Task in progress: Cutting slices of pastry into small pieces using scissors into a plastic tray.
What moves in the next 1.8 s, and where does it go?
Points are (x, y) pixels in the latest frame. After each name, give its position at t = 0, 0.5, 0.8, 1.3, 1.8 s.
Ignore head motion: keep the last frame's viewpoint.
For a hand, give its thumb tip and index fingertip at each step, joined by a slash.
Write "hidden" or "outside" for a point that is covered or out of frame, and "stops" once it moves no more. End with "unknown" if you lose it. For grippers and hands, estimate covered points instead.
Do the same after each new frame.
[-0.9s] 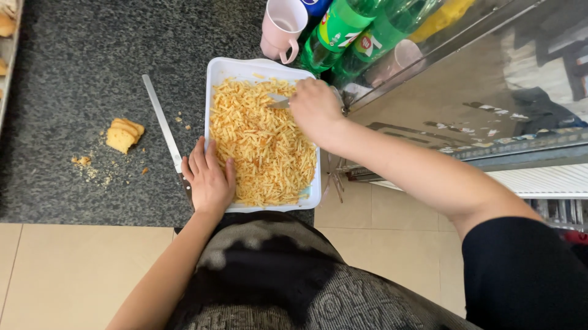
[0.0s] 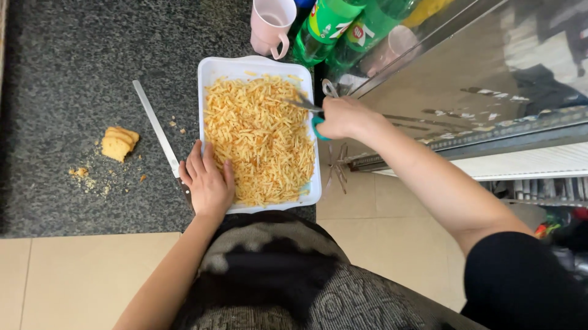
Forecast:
teal-handled scissors: (313, 111) (312, 124) (324, 138) (307, 128) (311, 171)
right hand: (327, 125)/(335, 115) (322, 138)/(320, 127) (331, 156)/(336, 140) (310, 145)/(312, 127) (320, 188)/(319, 171)

